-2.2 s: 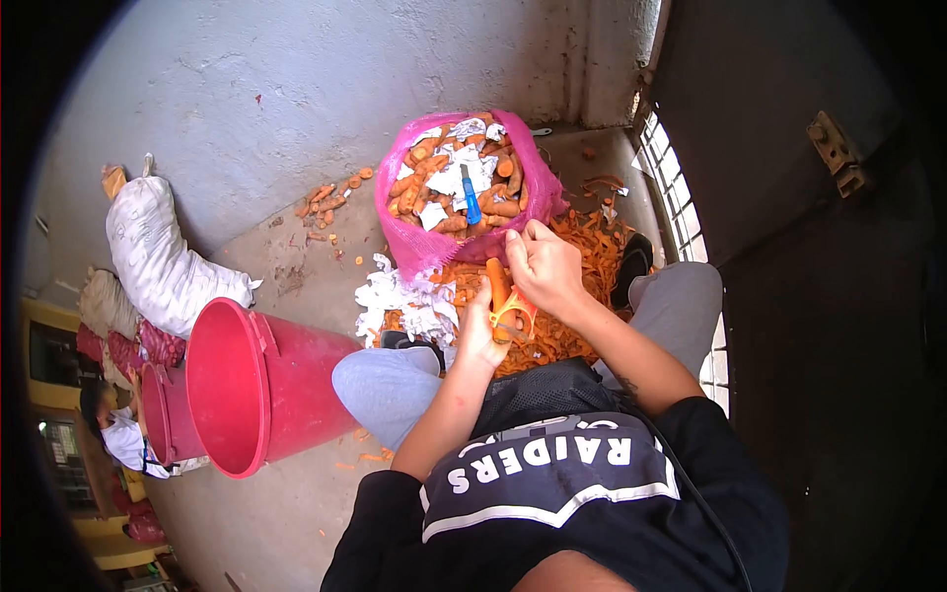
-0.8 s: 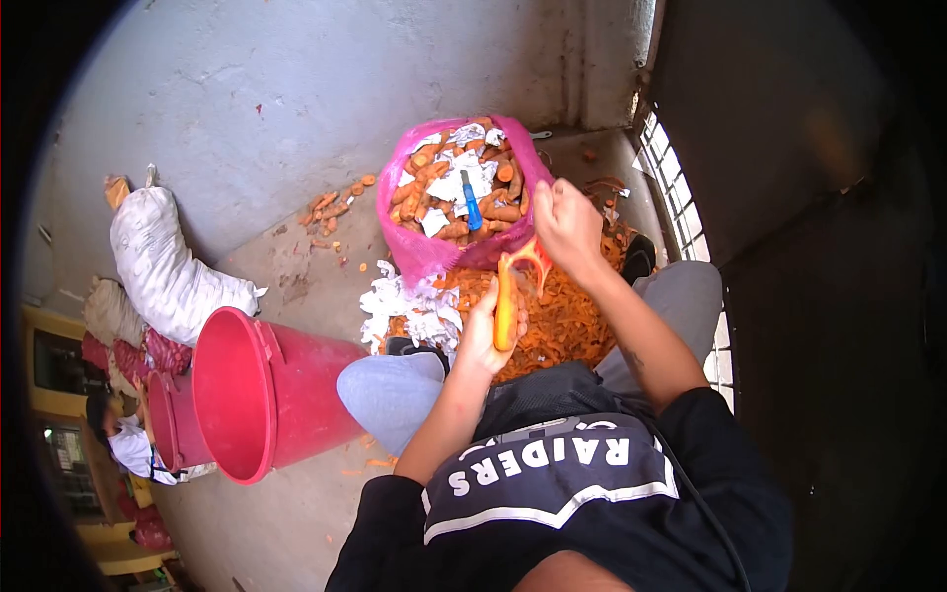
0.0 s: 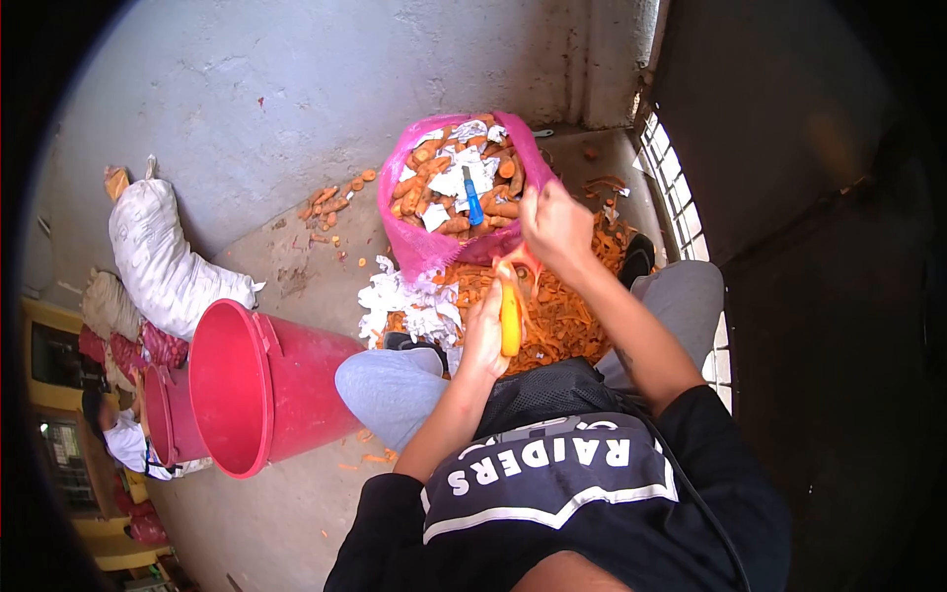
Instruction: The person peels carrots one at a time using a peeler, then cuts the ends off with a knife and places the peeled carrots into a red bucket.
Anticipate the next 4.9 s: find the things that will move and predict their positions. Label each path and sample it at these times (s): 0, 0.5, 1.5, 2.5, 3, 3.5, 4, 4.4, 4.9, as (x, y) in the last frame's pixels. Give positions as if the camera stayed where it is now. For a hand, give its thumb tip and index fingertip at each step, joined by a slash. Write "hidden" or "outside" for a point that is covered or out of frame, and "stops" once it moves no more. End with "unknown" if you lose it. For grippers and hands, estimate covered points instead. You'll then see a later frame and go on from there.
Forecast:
orange Y-shaped peeler: (522, 262) (520, 301) (519, 311) (516, 303) (538, 251) (521, 258) (520, 310) (514, 303) (603, 180)
right hand: (527, 192)/(538, 216) (512, 231)/(522, 255) (512, 241)/(524, 260) (512, 235)/(524, 257) (547, 182)/(558, 204) (528, 190)/(538, 213) (511, 239)/(520, 261) (502, 234)/(513, 256) (631, 137)/(612, 163)

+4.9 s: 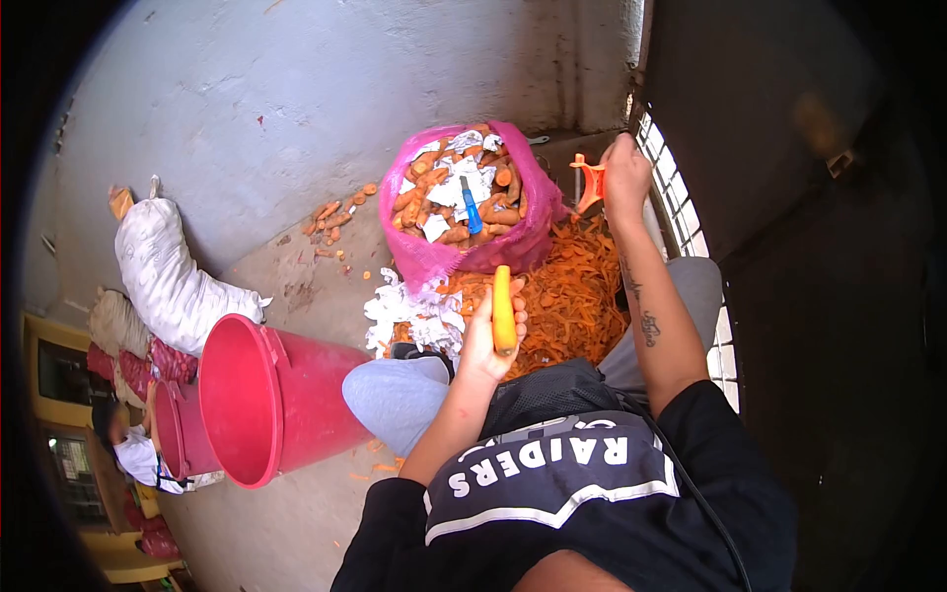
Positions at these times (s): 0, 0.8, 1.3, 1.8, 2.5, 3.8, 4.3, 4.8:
slender carrot: (503, 309) (509, 319) (506, 308) (511, 316) (510, 317) (432, 217) (435, 204) (442, 202)
orange Y-shaped peeler: (592, 182) (528, 238) (523, 306) (539, 222) (541, 218) (487, 225) (480, 241) (506, 258)
left hand: (488, 283)/(519, 281) (494, 289)/(522, 290) (490, 279)/(514, 284) (496, 284)/(526, 286) (498, 283)/(528, 289) (438, 217)/(433, 212) (440, 209)/(434, 198) (442, 213)/(437, 193)
right hand: (617, 138)/(600, 165) (538, 169)/(547, 191) (509, 236)/(527, 260) (550, 161)/(560, 178) (553, 156)/(556, 177) (465, 189)/(483, 199) (472, 211)/(483, 204) (474, 218)/(481, 220)

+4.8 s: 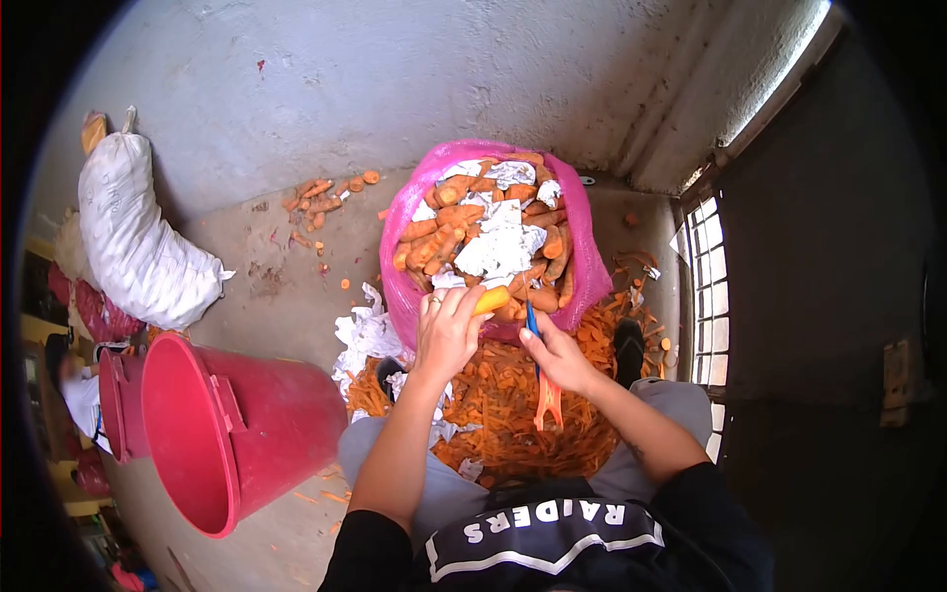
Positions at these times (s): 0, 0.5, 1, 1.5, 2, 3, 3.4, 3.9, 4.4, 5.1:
slender carrot: (485, 302) (503, 298) (501, 300) (503, 303) (500, 332) hidden hidden hidden hidden hidden
orange Y-shaped peeler: (549, 400) (574, 413) (573, 414) (565, 410) (575, 444) (502, 485) (547, 435) (596, 392) (581, 407) (586, 400)
blue-handled knife: (531, 318) (537, 326) (536, 325) (533, 327) (551, 379) (464, 416) (537, 348) (583, 314) (569, 333) (584, 325)
left hand: (481, 315)/(482, 288) (498, 311)/(499, 284) (497, 313)/(500, 287) (497, 317)/(499, 291) (509, 347)/(500, 322) (192, 456)/(178, 454) (494, 345)/(491, 334) (485, 311)/(487, 299) (514, 326)/(495, 291) (536, 317)/(529, 288)
right hand: (522, 334)/(526, 330) (540, 342)/(536, 355) (542, 340)/(540, 357) (537, 342)/(535, 353) (554, 389)/(554, 392) (455, 439)/(466, 426) (528, 368)/(529, 375) (576, 325)/(578, 339) (563, 344)/(568, 353) (576, 333)/(578, 345)

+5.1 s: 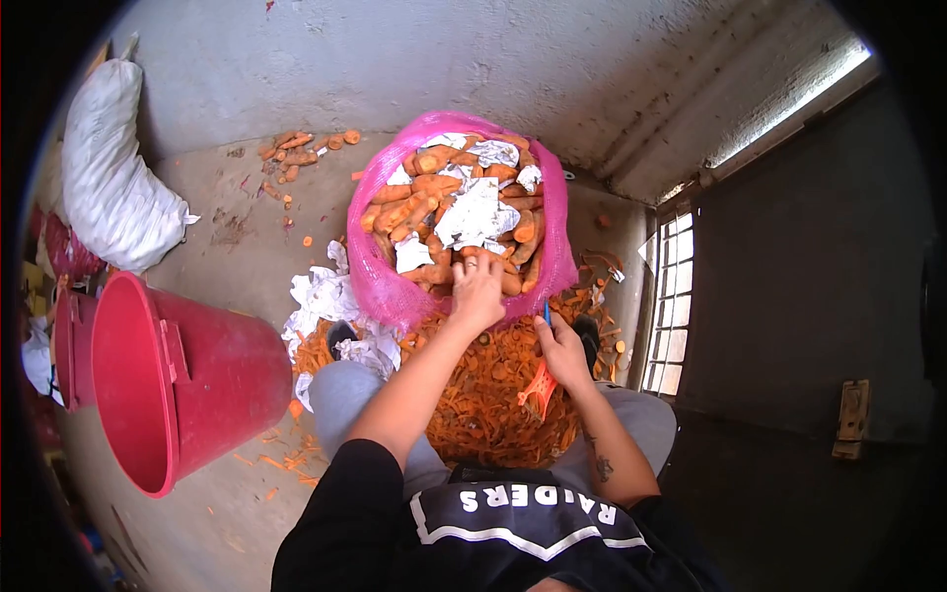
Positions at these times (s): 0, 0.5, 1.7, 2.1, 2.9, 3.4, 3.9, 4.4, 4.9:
orange Y-shaped peeler: (540, 388) (552, 388) (558, 377) (544, 414) (493, 508) (539, 527) (531, 515) (520, 456) (496, 367)
blue-handled knife: (546, 312) (562, 312) (579, 303) (575, 322) (521, 444) (530, 448) (511, 429) (500, 347) (493, 294)
thick tapered carrot: hidden hidden (540, 246) (513, 313) (518, 445) (486, 440) (461, 421) (436, 407) (406, 358)
left hand: (498, 298)/(495, 268) (544, 283)/(526, 273) (542, 238)/(518, 243) (512, 301)/(481, 296) (524, 477)/(502, 420) (475, 457)/(464, 428) (458, 440)/(444, 403) (439, 432)/(417, 386) (387, 320)/(421, 330)
right hand: (538, 319)/(538, 332) (556, 318)/(556, 333) (570, 307)/(567, 316) (533, 337)/(571, 290) (493, 466)/(501, 424) (534, 470)/(525, 462) (517, 449)/(506, 454) (496, 409)/(499, 417) (489, 303)/(496, 302)

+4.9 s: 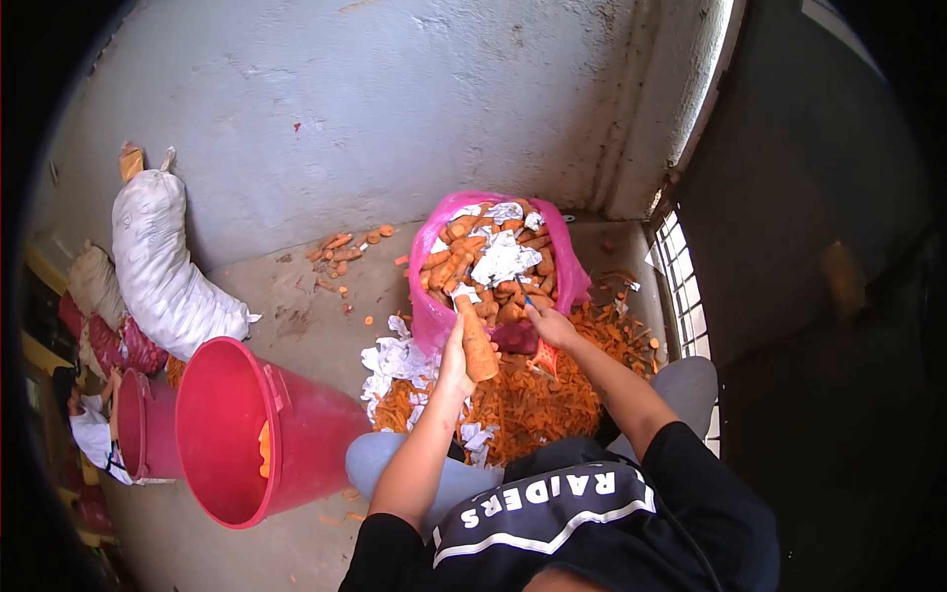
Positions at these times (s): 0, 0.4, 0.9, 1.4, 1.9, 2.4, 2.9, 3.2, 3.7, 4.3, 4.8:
orange Y-shaped peeler: (545, 358) (543, 322) (545, 337) (541, 354) (545, 369) (546, 367) (537, 370) (567, 310) (550, 372) (562, 333) (561, 361)
thick tapered carrot: (476, 340) (491, 323) (515, 330) (525, 353) (533, 357) (538, 362) (531, 365) (546, 378) (534, 358) (549, 383) (531, 355)
left hand: (459, 313)/(483, 322) (475, 298)/(497, 306) (511, 302)/(526, 312) (512, 331)/(535, 331) (520, 338)/(542, 338) (521, 338)/(543, 338) (514, 345)/(535, 345) (530, 362)/(555, 372) (520, 342)/(544, 341) (535, 357)/(557, 367) (516, 344)/(537, 341)
right hand: (526, 307)/(532, 312) (532, 271)/(540, 276) (540, 277)/(543, 295) (527, 293)/(551, 308) (530, 308)/(536, 321) (529, 305)/(538, 318) (519, 311)/(532, 329) (577, 252)/(581, 267) (546, 308)/(550, 326) (564, 273)/(570, 293) (564, 297)/(567, 322)

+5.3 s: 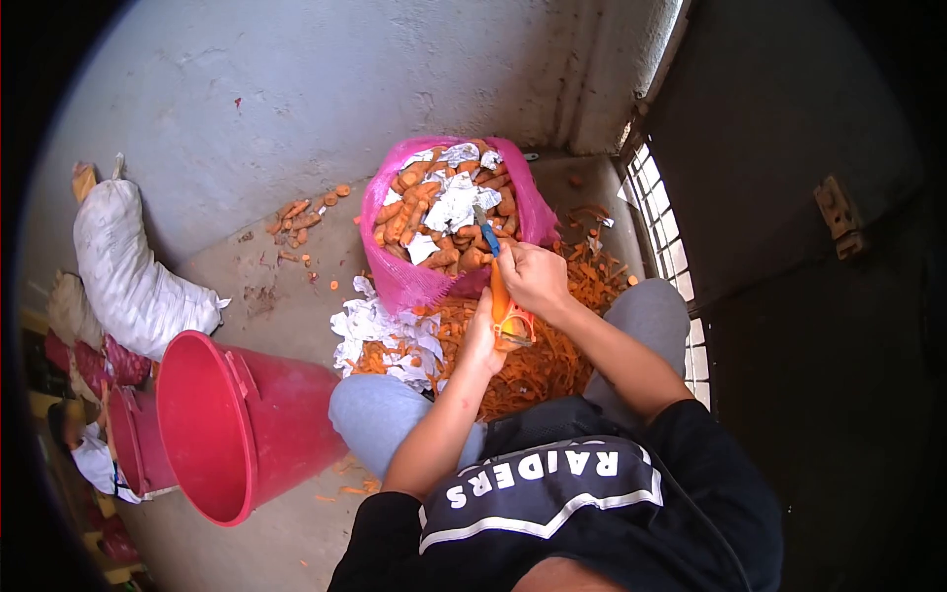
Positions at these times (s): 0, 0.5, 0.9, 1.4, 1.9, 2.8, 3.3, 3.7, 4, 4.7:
orange Y-shaped peeler: (516, 320) (540, 244) (515, 318) (532, 253) (523, 323) (534, 261) (524, 326) (527, 327) (528, 309) (529, 323)
thick tapered carrot: (503, 303) (506, 315) (498, 304) (519, 332) (503, 309) (521, 335) (507, 308) (509, 308) (518, 334) (510, 312)
left hand: (486, 286)/(511, 283) (489, 292)/(525, 299) (482, 285)/(507, 281) (503, 310)/(533, 320) (486, 292)/(513, 295) (503, 314)/(529, 322) (489, 292)/(514, 288) (494, 292)/(521, 290) (501, 311)/(526, 314) (494, 295)/(519, 292)
right hand: (501, 248)/(510, 266) (558, 179)/(557, 201) (506, 247)/(515, 269) (539, 182)/(548, 201) (518, 251)/(523, 271) (541, 196)/(549, 213) (519, 254)/(525, 275) (522, 256)/(529, 278) (528, 237)/(535, 260) (517, 258)/(528, 276)

